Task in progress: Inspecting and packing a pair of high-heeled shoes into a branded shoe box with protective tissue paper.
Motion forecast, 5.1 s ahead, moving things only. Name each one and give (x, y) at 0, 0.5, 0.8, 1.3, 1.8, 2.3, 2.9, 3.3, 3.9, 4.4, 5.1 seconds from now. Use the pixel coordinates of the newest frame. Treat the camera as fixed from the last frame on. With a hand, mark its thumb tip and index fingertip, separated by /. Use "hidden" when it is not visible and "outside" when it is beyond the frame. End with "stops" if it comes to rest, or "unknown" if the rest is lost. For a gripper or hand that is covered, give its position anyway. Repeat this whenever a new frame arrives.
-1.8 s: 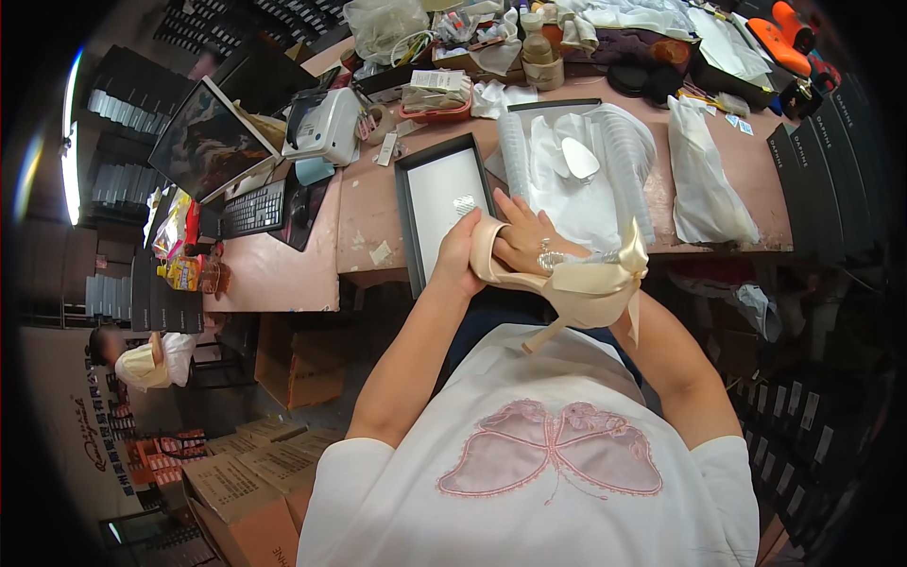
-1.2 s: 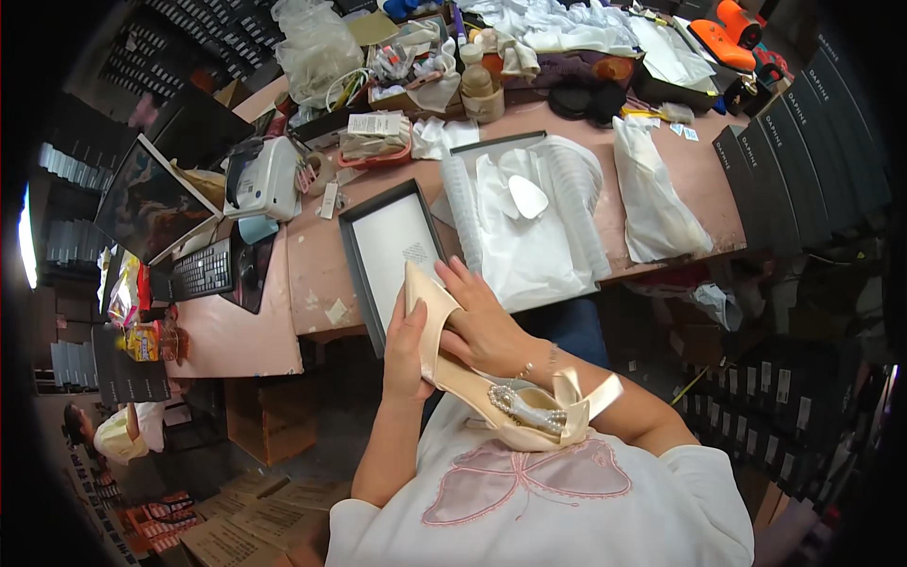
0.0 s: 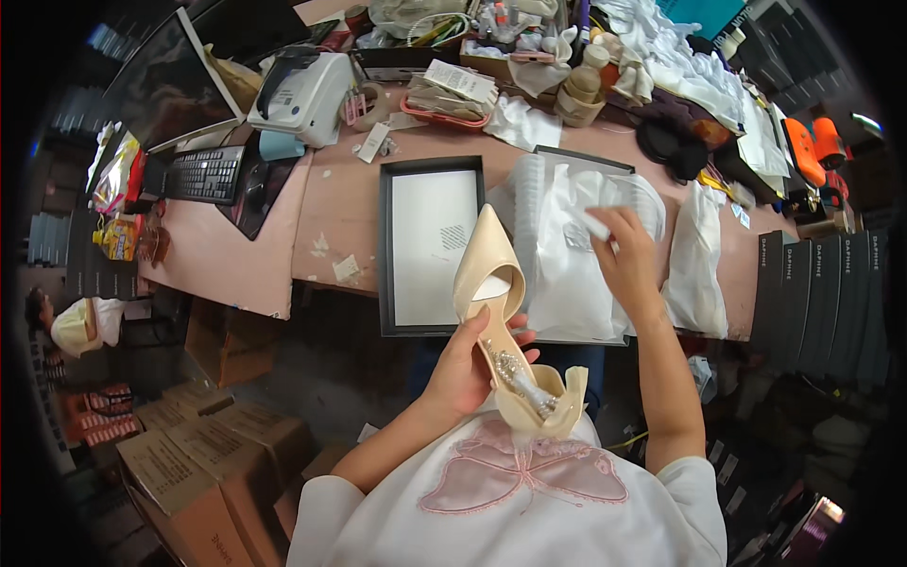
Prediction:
cream satin high-heeled shoe: (503, 340) (508, 339) (513, 339) (514, 347) (468, 306) (653, 290) (652, 278) (586, 263) stops
cream satin high-heeled shoe: hidden hidden hidden hidden hidden hidden hidden hidden (561, 192) (584, 233) (483, 357)
white fabric shoe bag: (696, 262) (696, 262) (696, 262) (696, 262) (696, 262) (696, 262) (696, 262) (692, 255) (529, 247) (437, 220) (424, 232)
white toe insert: (490, 288) (505, 287) (510, 273) hidden hidden hidden hidden hidden hidden hidden hidden
crumpled tissue wad: (581, 231) (579, 235) (509, 302) (519, 295) hidden hidden hidden hidden hidden hidden hidden
left hand: (484, 310)/(512, 308) (479, 309)/(513, 317) (474, 290)/(519, 296) (489, 307)/(526, 330) (456, 267)/(499, 266) (526, 235)/(516, 205) (534, 223)/(524, 199) (555, 266)/(545, 226) (476, 241)/(493, 232) (346, 232)/(374, 209) (482, 259)/(517, 263)
right hand: (585, 244)/(579, 223) (574, 248)/(582, 217) (526, 319)/(528, 284) (509, 298)/(533, 232) (560, 354)/(578, 253) (680, 331)/(645, 306) (668, 323)/(649, 283) (673, 275)/(690, 262) (514, 317)/(509, 294) (599, 267)/(620, 231) (555, 343)/(534, 276)

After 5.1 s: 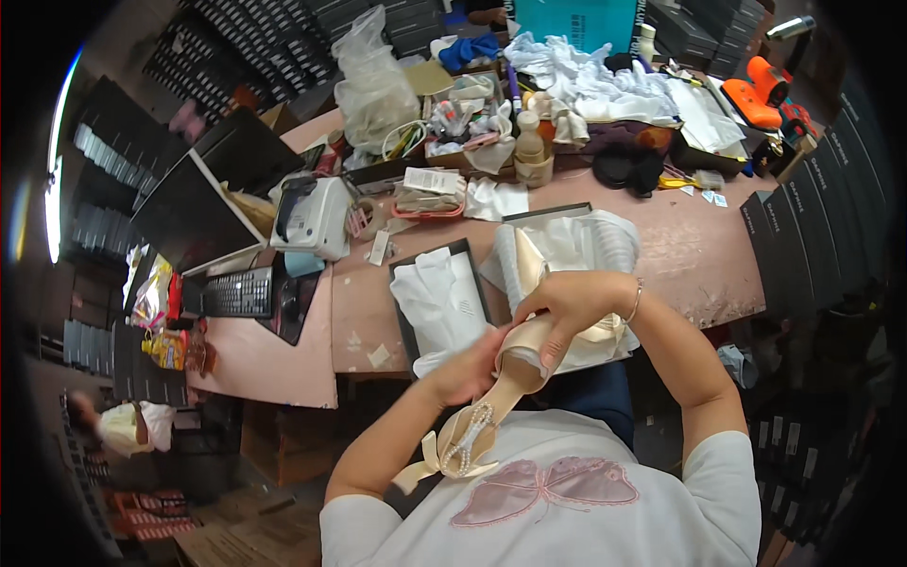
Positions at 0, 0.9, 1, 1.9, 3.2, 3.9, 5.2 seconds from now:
cream satin high-heeled shoe: (499, 394) (492, 378) (479, 374) (490, 344) (490, 392) (517, 383) (494, 372)
crumpled tissue wad: (520, 369) (481, 358) (512, 328) (554, 287) (563, 276) stops
white toe insert: hidden hidden hidden hidden (549, 235) (554, 239) (475, 337)
left hand: (479, 316)/(514, 315) (447, 351)/(477, 333) (430, 336)/(462, 322) (454, 316)/(493, 312) (448, 333)/(460, 319) (480, 352)/(517, 342) (453, 342)/(484, 324)
right hand: (550, 366)/(525, 319) (492, 364)/(488, 340) (523, 334)/(524, 309) (562, 308)/(568, 304) (470, 423)/(466, 377) (581, 242)/(566, 228) (496, 363)/(496, 334)

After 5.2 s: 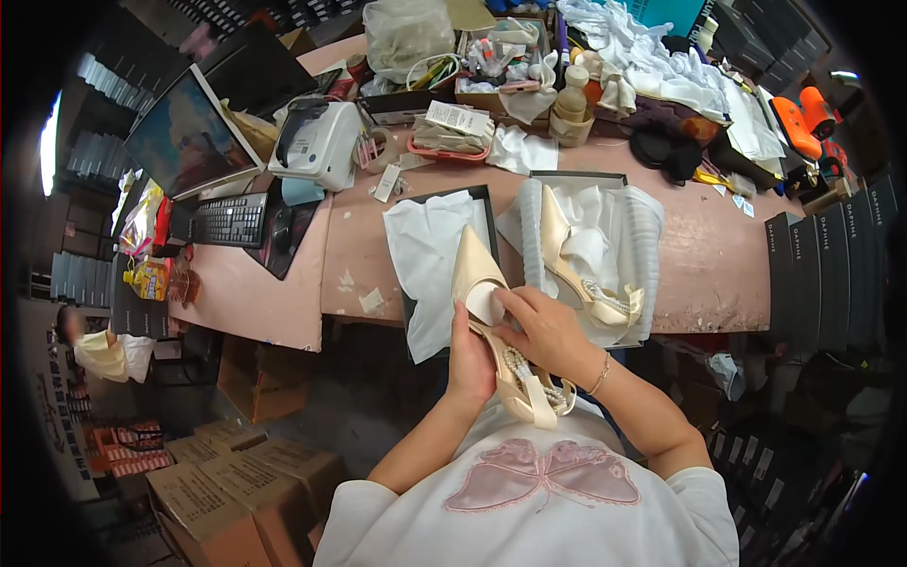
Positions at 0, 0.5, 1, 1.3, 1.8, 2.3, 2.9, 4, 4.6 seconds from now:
cream satin high-heeled shoe: (496, 340) (503, 344) (503, 343) (498, 346) (500, 343) (535, 350) (502, 319) (566, 308) (635, 314)
crumpled tissue wad: (585, 251) (585, 251) (585, 251) (585, 251) (576, 244) (553, 262) (516, 290) (579, 259) (644, 256)
white toe insert: (485, 301) (489, 305) (488, 308) (482, 317) (485, 300) (487, 286) (489, 267) hidden hidden
left hand: (457, 301)/(493, 285) (464, 309)/(500, 291) (458, 311)/(495, 293) (454, 310)/(494, 297) (490, 315)/(505, 310) (505, 303)/(532, 295) (469, 281)/(506, 275) (547, 262)/(578, 271) (632, 269)/(649, 280)
right hand: (500, 331)/(506, 299) (497, 329)/(501, 293) (505, 338)/(502, 326) (508, 340)/(495, 327) (578, 256)/(581, 237) (519, 279)/(517, 252) (532, 295)/(530, 268) (581, 262)/(608, 202) (639, 315)/(637, 291)

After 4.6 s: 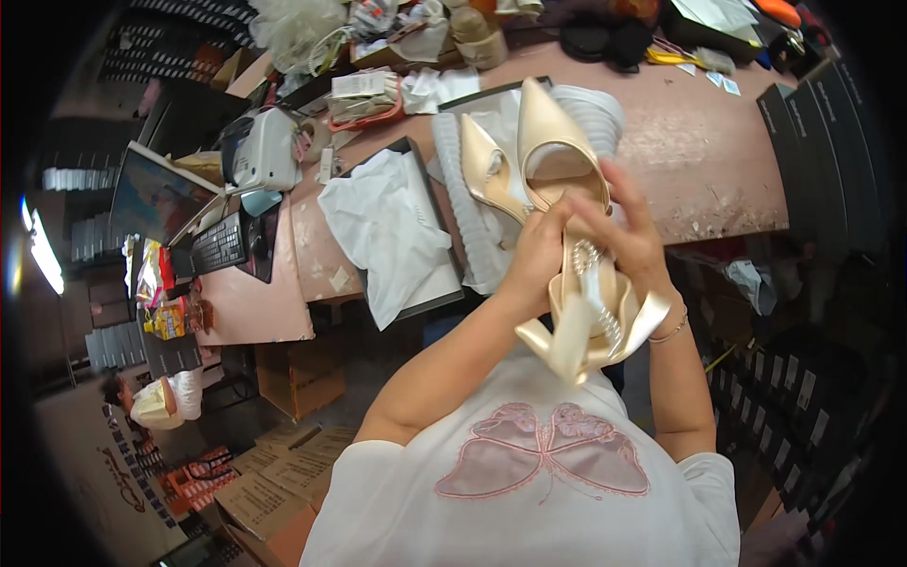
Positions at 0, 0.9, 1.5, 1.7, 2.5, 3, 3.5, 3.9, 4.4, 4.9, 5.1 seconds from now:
cream satin high-heeled shoe: (577, 234) (581, 229) (569, 230) (566, 228) (550, 239) (552, 240) (553, 239) stops
left hand: (559, 180)/(591, 188) (527, 307)/(530, 304) (518, 326)/(519, 312) (515, 324)/(516, 311) (491, 303)/(515, 297) (502, 327)/(519, 294) (503, 334)/(522, 297) (503, 327)/(519, 295) (492, 324)/(522, 295) (502, 331)/(524, 296) (503, 329)/(524, 295)
right hand: (584, 234)/(563, 205) (578, 237)/(567, 222) (566, 242)/(558, 231) (564, 245)/(561, 235) (551, 257)/(543, 240) (552, 254)/(554, 249) (555, 258)/(548, 241) (556, 258)/(550, 240) (558, 262)/(552, 245) stops

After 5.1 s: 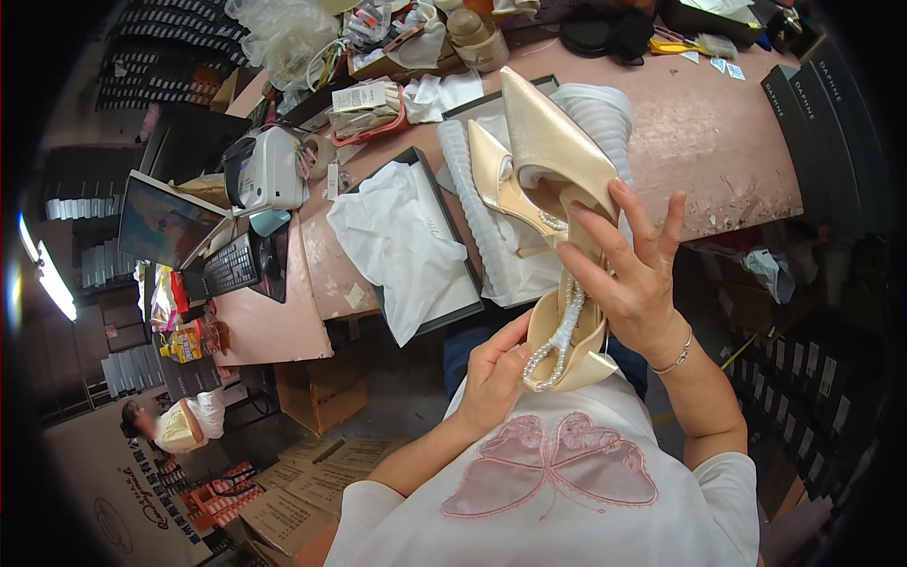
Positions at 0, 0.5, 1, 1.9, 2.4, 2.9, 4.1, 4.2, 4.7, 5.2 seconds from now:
cream satin high-heeled shoe: (513, 200) (513, 200) (513, 200) (513, 200) (513, 200) (513, 200) (530, 207) (536, 202) (438, 256) (465, 262)
cream satin high-heeled shoe: (578, 244) (575, 231) (485, 227) (509, 238) (516, 237) (508, 246) (693, 256) (695, 233) (534, 231) (551, 240)
left hand: (526, 343)/(545, 306) (511, 313)/(543, 290) (471, 276)/(504, 246) (492, 296)/(502, 255) (500, 298)/(501, 257) (490, 289)/(515, 257) (534, 219)/(547, 209) (527, 216)/(545, 206) (445, 276)/(467, 251) (443, 236)/(486, 237)
right hand: (579, 266)/(576, 255) (572, 270)/(564, 254) (538, 334)/(519, 317) (529, 354)/(525, 344) (535, 352)/(533, 346) (537, 344)/(532, 343) (679, 266)/(685, 243) (682, 246)/(693, 220) (517, 291)/(486, 227) (566, 179)/(501, 218)

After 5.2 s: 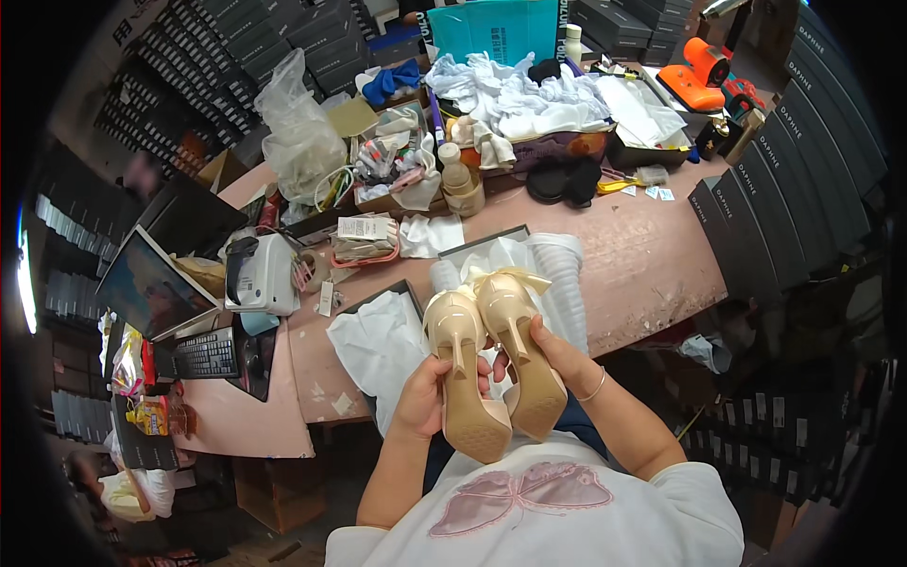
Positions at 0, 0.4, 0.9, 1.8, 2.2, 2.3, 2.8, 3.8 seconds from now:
cream satin high-heeled shoe: (465, 376) (452, 379) (450, 416) (530, 371) (523, 311) (551, 312) (470, 381) (482, 361)
cream satin high-heeled shoe: (523, 357) (628, 256) (616, 273) stops
white fabric shoe bag: (378, 347) (378, 347) (378, 347) (383, 257) (361, 315) (364, 330) (363, 297) (400, 363)
left hand: (445, 357)/(477, 358) (444, 361)/(467, 353) (483, 422)/(485, 409) (357, 270)/(354, 275) (387, 363)/(392, 351) (365, 347)/(370, 334) (374, 380)/(366, 368) (413, 366)/(404, 351)
right hand: (536, 315)/(485, 343) (613, 252)/(612, 248) (521, 391)/(480, 368) (647, 371)/(587, 371) (581, 315)/(546, 307) (609, 315)/(567, 309) (546, 365)/(505, 361) (555, 333)/(507, 340)

